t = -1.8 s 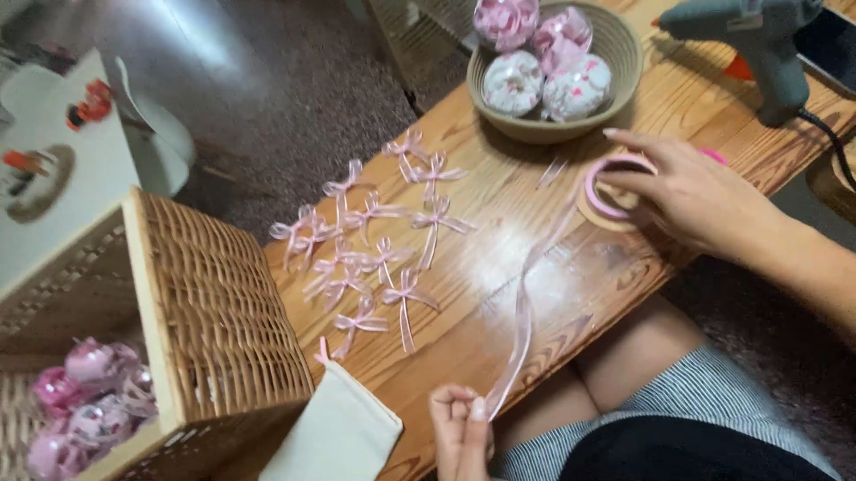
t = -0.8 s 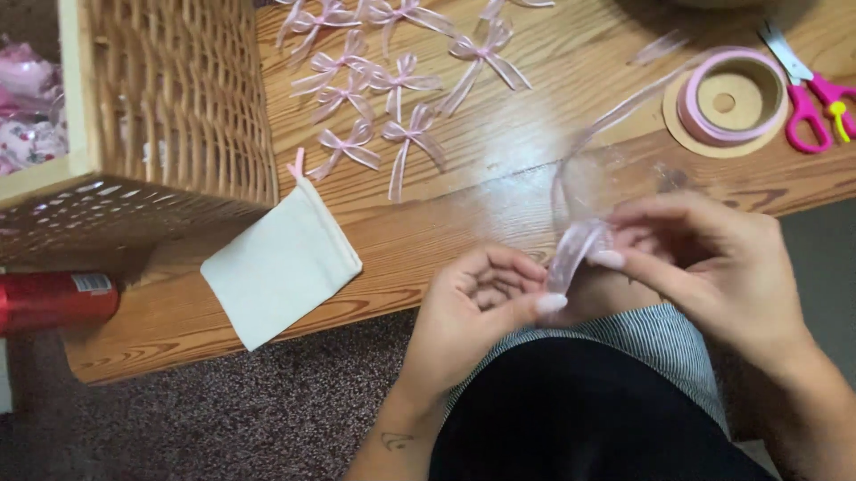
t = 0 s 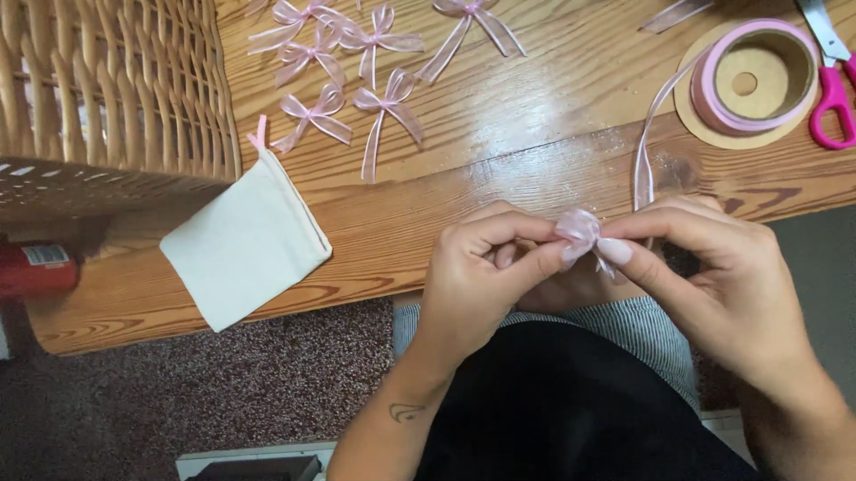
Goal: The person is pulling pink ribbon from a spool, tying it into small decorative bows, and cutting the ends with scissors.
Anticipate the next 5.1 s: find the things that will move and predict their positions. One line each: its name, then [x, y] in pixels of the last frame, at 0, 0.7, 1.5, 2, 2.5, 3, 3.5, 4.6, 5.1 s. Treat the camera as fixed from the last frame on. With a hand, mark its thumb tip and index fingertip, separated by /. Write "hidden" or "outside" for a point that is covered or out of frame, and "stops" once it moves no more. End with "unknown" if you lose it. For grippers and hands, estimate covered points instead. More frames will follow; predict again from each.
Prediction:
length of sheer pink ribbon: [580, 232] [598, 224] [587, 229] [562, 214] [518, 174] [589, 191] [506, 189] [559, 167] [586, 123]
left hand: [575, 253]/[571, 235] [583, 251]/[583, 239] [583, 256]/[575, 251] [548, 221]/[548, 218] [497, 171]/[484, 194] [579, 185]/[582, 181] [519, 200]/[521, 191] [546, 159]/[549, 169] [581, 131]/[576, 146]
right hand: [602, 252]/[600, 242] [603, 232]/[611, 225] [590, 241]/[606, 232] [581, 276]/[618, 208] [644, 237]/[595, 204] [600, 163]/[599, 155] [689, 136]/[668, 80] [671, 228]/[648, 212] [632, 204]/[615, 215]

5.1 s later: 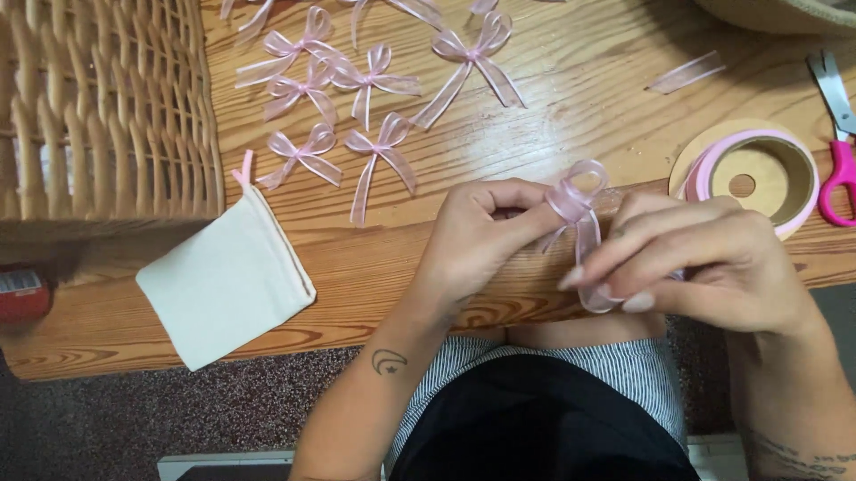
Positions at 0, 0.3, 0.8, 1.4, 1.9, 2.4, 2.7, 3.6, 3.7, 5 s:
length of sheer pink ribbon: [578, 203] [587, 207] [599, 223] [606, 231] [614, 250] [591, 246] [592, 243] stops
left hand: [573, 208]/[568, 219] [579, 211]/[580, 229] [593, 237]/[596, 229] [595, 252]/[600, 228] [586, 249]/[597, 246] [553, 240]/[555, 213] [556, 254]/[526, 219] [551, 268]/[552, 245] [554, 269]/[550, 255] [564, 262]/[591, 220]
right hand: [620, 298]/[603, 306] [650, 224]/[640, 217] [632, 230]/[625, 210] [618, 245]/[666, 196] [609, 291]/[623, 211] [596, 256]/[632, 219] [606, 252]/[652, 220] [603, 240]/[661, 218] [604, 240]/[667, 219] [600, 255]/[653, 221]

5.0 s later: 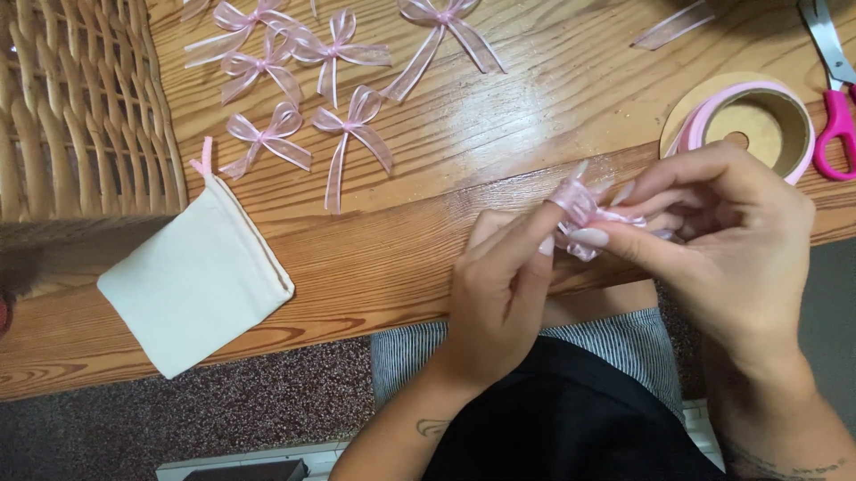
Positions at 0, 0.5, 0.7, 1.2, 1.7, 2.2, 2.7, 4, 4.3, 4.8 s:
length of sheer pink ribbon: [579, 214] [577, 218] [575, 214] [557, 184] [545, 184] [581, 201] [572, 197] [567, 206] [565, 206] [561, 212]
left hand: [548, 239]/[574, 193] [576, 247]/[580, 220] [562, 238]/[552, 186] [541, 202]/[534, 169] [536, 199]/[528, 170] [540, 224]/[553, 187] [550, 230]/[551, 169] [563, 248]/[534, 156] [549, 242]/[533, 171] [553, 247]/[537, 173]
right hand: [586, 229]/[639, 190] [589, 226]/[621, 184] [618, 227]/[670, 178] [600, 207]/[591, 176] [586, 246]/[565, 178] [597, 199]/[591, 173] [584, 218]/[590, 143] [588, 233]/[594, 131] [593, 232]/[595, 128] [597, 245]/[596, 125]

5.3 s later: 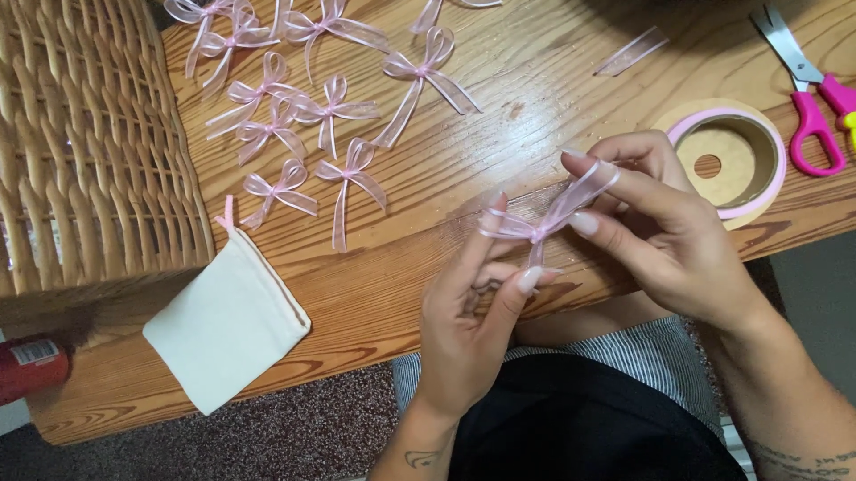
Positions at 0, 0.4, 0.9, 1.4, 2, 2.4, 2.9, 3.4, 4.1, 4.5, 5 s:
length of sheer pink ribbon: [538, 232] [547, 233] [554, 249] [545, 239] [546, 233] [546, 232] [553, 232] [548, 234] [529, 208] [527, 210] [524, 217]
left hand: [535, 276]/[498, 198] [539, 296]/[513, 210] [548, 323]/[526, 233] [536, 302]/[497, 208] [544, 309]/[511, 220] [548, 308]/[523, 220] [526, 307]/[521, 233] [530, 316]/[516, 236] [455, 259]/[487, 210] [511, 265]/[483, 206] [500, 255]/[490, 211]
right hand: [581, 222]/[571, 158] [584, 207]/[561, 168] [577, 231]/[554, 184] [579, 242]/[555, 184] [549, 247]/[539, 179] [547, 239]/[542, 180] [573, 238]/[568, 181] [566, 235]/[561, 183] [555, 219]/[541, 159] [561, 215]/[544, 163] [556, 216]/[546, 184]

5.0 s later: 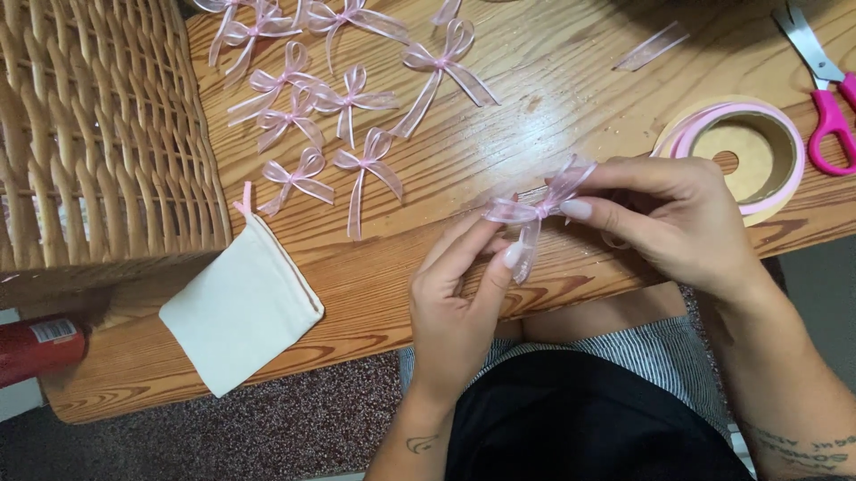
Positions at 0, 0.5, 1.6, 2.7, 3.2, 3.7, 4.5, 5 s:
length of sheer pink ribbon: [539, 212] [543, 210] [514, 229] [550, 251] [540, 260] [524, 263] [548, 271] [551, 274]
pink-handled scissors: [827, 92] [827, 92] [827, 92] [827, 92] [827, 92] [774, 172] [654, 354] [604, 299]
left hand: [514, 250]/[505, 205] [515, 259]/[507, 207] [532, 298]/[514, 241] [570, 223]/[570, 208] [575, 210]/[633, 224] [569, 208]/[608, 207] [573, 231]/[622, 212] [584, 244]/[634, 220]
right hand: [571, 213]/[561, 181] [573, 209]/[567, 178] [535, 230]/[543, 180] [623, 225]/[633, 179] unknown

